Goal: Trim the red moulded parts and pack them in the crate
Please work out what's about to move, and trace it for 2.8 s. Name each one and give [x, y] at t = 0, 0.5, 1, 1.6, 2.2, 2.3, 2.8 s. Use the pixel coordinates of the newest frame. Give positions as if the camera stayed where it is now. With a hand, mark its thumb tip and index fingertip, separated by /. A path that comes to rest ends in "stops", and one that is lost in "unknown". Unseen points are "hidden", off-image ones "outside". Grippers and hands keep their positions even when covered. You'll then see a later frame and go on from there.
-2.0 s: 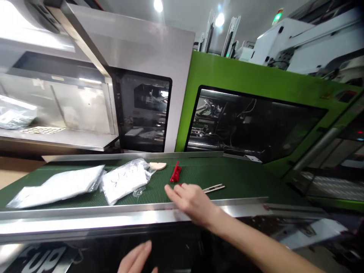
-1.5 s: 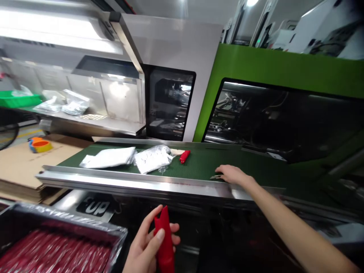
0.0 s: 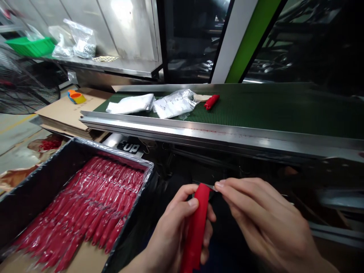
silver utility knife: [215, 189] [204, 212] [217, 203] [231, 193] [238, 189] [246, 186] [227, 200]
red moulded plastic part: [196, 227] [192, 214] [185, 197] [198, 215] [202, 220] [202, 223] [199, 226]
left hand: [197, 198]/[205, 194] [191, 185]/[197, 180] [186, 174]/[190, 170] [219, 213]/[208, 192] [221, 221]/[212, 202] [220, 222]/[211, 204] [211, 215]/[215, 201]
right hand: [234, 202]/[217, 190] [225, 224]/[205, 212] unknown

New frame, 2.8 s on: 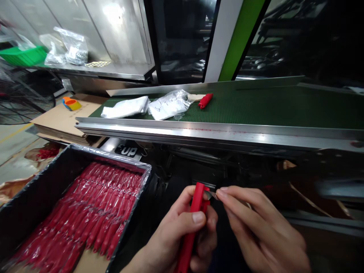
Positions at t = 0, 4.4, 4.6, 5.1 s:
silver utility knife: [222, 198] outside [278, 184] [233, 169]
red moulded plastic part: [192, 226] [231, 109] stops
red moulded plastic part: [205, 100] hidden [201, 168] [182, 214]
right hand: [235, 213]/[220, 200] outside [282, 187]/[279, 177] [230, 158]/[225, 155]

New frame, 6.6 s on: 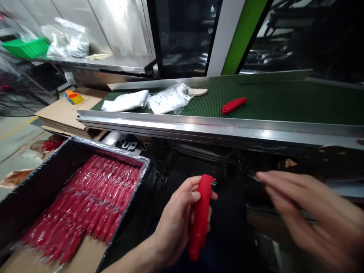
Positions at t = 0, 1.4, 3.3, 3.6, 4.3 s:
red moulded plastic part: [234, 105] [234, 105] [133, 160] [132, 170] [136, 161]
red moulded plastic part: [201, 216] hidden [87, 53] stops

